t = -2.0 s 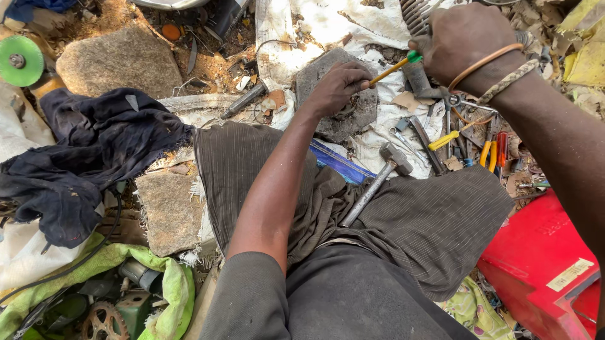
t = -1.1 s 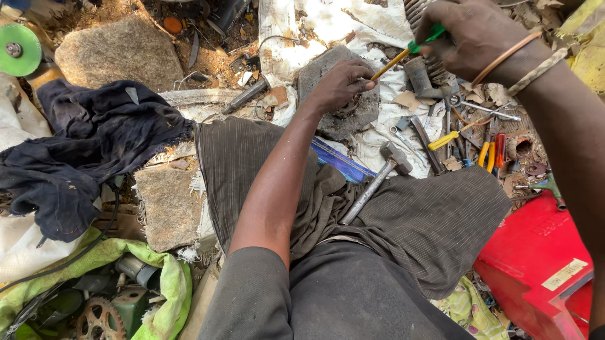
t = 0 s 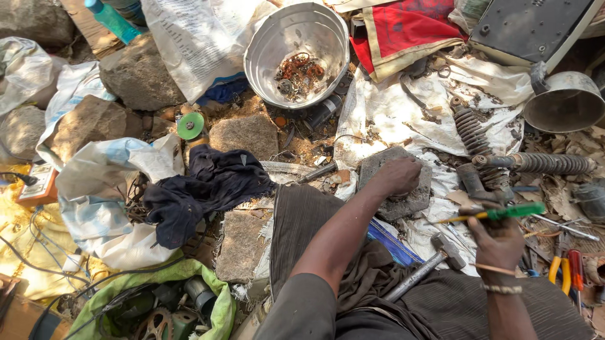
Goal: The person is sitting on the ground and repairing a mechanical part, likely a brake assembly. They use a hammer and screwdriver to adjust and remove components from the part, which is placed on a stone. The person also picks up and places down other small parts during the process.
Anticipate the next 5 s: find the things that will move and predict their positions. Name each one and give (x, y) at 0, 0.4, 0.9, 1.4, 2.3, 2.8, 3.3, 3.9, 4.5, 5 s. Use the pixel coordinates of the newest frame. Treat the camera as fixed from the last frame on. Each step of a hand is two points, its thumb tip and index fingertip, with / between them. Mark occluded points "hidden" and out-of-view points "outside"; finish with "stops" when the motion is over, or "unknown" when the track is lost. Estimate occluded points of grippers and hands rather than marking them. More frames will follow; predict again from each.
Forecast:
green-handled screwdriver with yellow shaft: (486, 215) (485, 244) (483, 229) (503, 264) (491, 277) (476, 222) (452, 199) (449, 191) (446, 191) (437, 191)
small metal motor assembly: (402, 189) (387, 198) (387, 198) (387, 198) (424, 188) (411, 184) (389, 174) (372, 170) (367, 169) (370, 175)
off-white plastic housing piece: hidden (387, 193) (387, 193) (400, 192) (419, 191) (416, 190) (416, 184) (413, 183) (412, 185) (413, 189)
left hand: (414, 176)/(412, 176) (266, 212)/(261, 212) (169, 286)/(156, 289) (419, 176)/(388, 152) (403, 210)/(422, 181) (409, 207)/(427, 169) (411, 206)/(421, 197) (411, 205)/(422, 194) (412, 208)/(413, 178) (410, 203)/(408, 188)
right hand: (472, 219)/(482, 206) (479, 236)/(485, 227) (475, 224)/(480, 218) (498, 254)/(496, 252) (482, 268)/(492, 258) (484, 222)/(520, 211) (457, 200)/(481, 196) (449, 191)/(481, 185) (458, 191)/(478, 194) (445, 196)/(455, 180)

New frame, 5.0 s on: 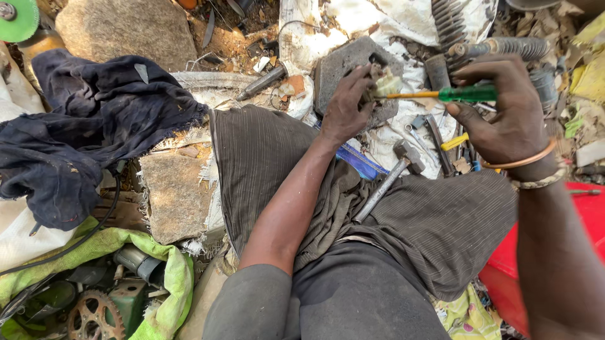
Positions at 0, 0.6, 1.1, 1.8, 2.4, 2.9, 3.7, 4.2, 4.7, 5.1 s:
green-handled screwdriver with yellow shaft: (441, 94) (450, 88) (440, 92) (446, 90) (445, 87) (446, 80) (486, 143) (455, 137) (436, 133) (444, 144)
small metal motor assembly: (377, 90) (379, 86) (377, 85) (378, 84) (378, 82) (378, 84) (367, 80) (391, 115) (391, 115) (405, 92)
off-white plastic housing piece: (388, 86) (390, 82) (387, 82) (388, 80) (388, 81) (390, 78) (380, 78) (411, 110) (411, 110) (390, 114)
left hand: (375, 100)/(374, 82) (377, 102)/(375, 86) (378, 102)/(373, 91) (379, 101)/(373, 92) (378, 101)/(373, 89) (378, 100)/(373, 87) (354, 83)/(347, 79) (123, 280)/(113, 281) (329, 112)/(315, 81) (374, 96)/(377, 56)
right hand: (451, 100)/(470, 77) (429, 87)/(461, 67) (419, 90)/(443, 73) (420, 88)/(446, 80) (415, 90)/(436, 72) (418, 85)/(439, 66) (458, 140)/(473, 134) unknown

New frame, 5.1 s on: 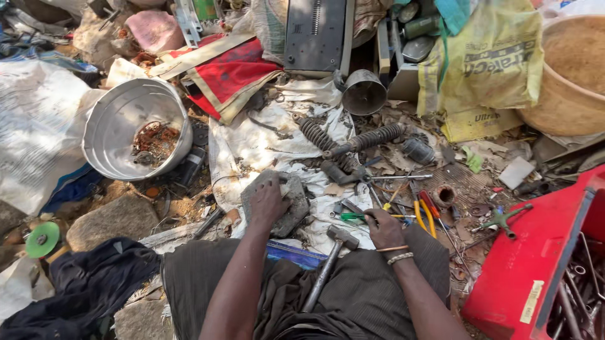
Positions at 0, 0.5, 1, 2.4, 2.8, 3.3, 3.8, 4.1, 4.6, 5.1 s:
green-handled screwdriver with yellow shaft: (364, 216) (344, 235) (361, 233) (373, 218) (387, 208) (353, 200) (297, 205) (300, 207) (303, 207) (302, 200)
small metal motor assembly: (282, 196) (257, 223) (257, 223) (257, 223) (274, 203) (264, 199) (260, 201) (261, 202) stops
off-white plastic housing piece: (247, 215) (232, 225) outside hidden hidden hidden hidden hidden hidden hidden
left hand: (286, 205)/(275, 181) (229, 210)/(242, 207) outside (287, 221)/(263, 196) (291, 221)/(289, 189) (301, 219)/(281, 179) (293, 212)/(291, 194) (292, 213)/(289, 196) (292, 212)/(289, 197) (291, 217)/(289, 176)
right hand: (365, 219)/(365, 214) (344, 233)/(343, 228) (324, 232)/(323, 229) (364, 228)/(357, 218) (386, 209)/(391, 207) (367, 213)/(362, 202) (297, 208)/(303, 201) (299, 208)/(307, 201) (303, 205)/(310, 202) (298, 200)/(307, 200)

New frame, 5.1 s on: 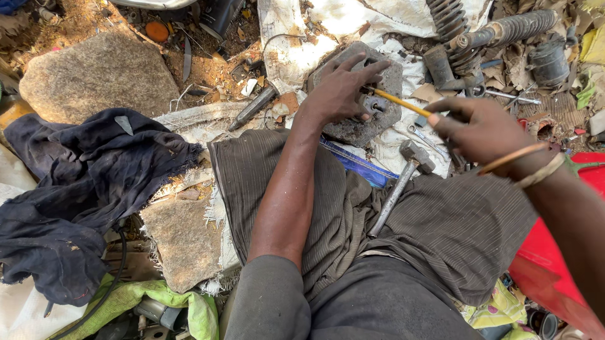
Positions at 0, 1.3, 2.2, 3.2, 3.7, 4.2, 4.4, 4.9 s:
green-handled screwdriver with yellow shaft: (427, 114) (445, 91) (426, 95) (419, 75) (421, 83) (429, 73) (427, 80) (434, 69)
small metal motor assembly: (367, 102) (373, 107) (365, 104) (366, 98) (357, 94) stops
left hand: (371, 123)/(391, 59) (380, 89)/(392, 58) (393, 86)/(402, 77) (396, 80)/(395, 62) (309, 15)/(292, 5) (252, 10)/(251, 18) (256, 10)/(253, 12) (251, 7)/(252, 14)
right hand: (430, 117)/(429, 114) (457, 96)/(476, 82) (430, 95)/(452, 69) (400, 80)/(421, 56) (390, 76)/(408, 59) (392, 76)/(409, 58) (390, 74)/(404, 63) (389, 78)/(403, 62)

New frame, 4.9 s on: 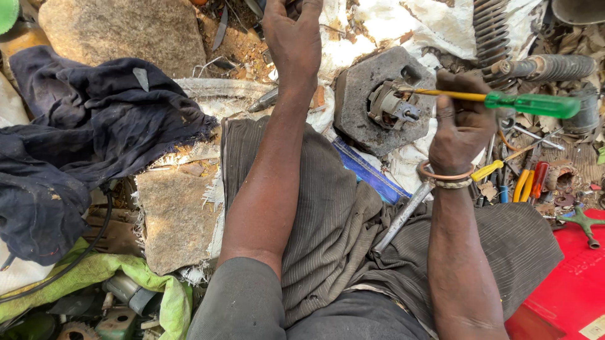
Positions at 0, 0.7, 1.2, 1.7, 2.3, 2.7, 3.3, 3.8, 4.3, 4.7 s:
green-handled screwdriver with yellow shaft: (488, 98) (479, 104) (488, 110) (488, 110) (513, 198) (510, 220) (495, 220) (498, 219) (495, 213) (496, 211)
small metal motor assembly: (392, 106) (392, 106) (392, 106) (392, 106) (404, 110) (406, 113) (408, 104) (406, 99) (408, 103) (411, 101)
left hand: outside/(311, 3) (323, 1)/outside (365, 37)/(360, 29) (382, 68)/(388, 63) (406, 106)/(415, 85) (415, 96)/(412, 93) (411, 78)/(404, 74) (407, 68)/(392, 76) (408, 68)/(402, 64) (406, 63)/(408, 58)
right hand: (437, 98)/(456, 85) (438, 96)/(458, 83) (445, 99)/(464, 86) (441, 104)/(461, 91) (474, 181)/(488, 173) (475, 210)/(490, 201) (466, 216)/(480, 206) (470, 216)/(483, 206) (467, 212)/(480, 201) (468, 210)/(481, 200)

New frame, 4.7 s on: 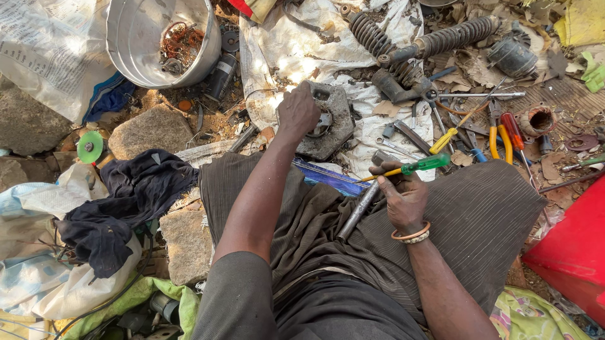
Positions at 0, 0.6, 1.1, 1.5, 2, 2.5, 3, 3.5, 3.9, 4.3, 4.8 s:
green-handled screwdriver with yellow shaft: (404, 169) (405, 170) (395, 172) (379, 186) (364, 176) (348, 148) (350, 148) (350, 148) (349, 151) (359, 165) (357, 157)
small metal motor assembly: (320, 121) (318, 123) (291, 138) (291, 138) (289, 143) (303, 132) (307, 130) (308, 130) (308, 130) (304, 138) (303, 129)
left hand: (306, 100)/(306, 97) (306, 94)/(307, 95) (207, 190)/(202, 186) (117, 303)/(95, 310) (307, 139)/(309, 125) (319, 144)/(339, 147) (314, 144)/(337, 144) (315, 145)/(337, 144) (315, 146)/(336, 146) (309, 143)/(333, 128) (302, 135)/(319, 111)
right hand: (380, 178)/(384, 165) (379, 178)/(383, 164) (369, 181)/(385, 158) (386, 174)/(382, 170) (371, 176)/(388, 162) (354, 153)/(369, 146) (356, 153)/(370, 148) (357, 153)/(370, 148) (356, 157)/(368, 151) (364, 171)/(376, 166) (353, 160)/(368, 168)

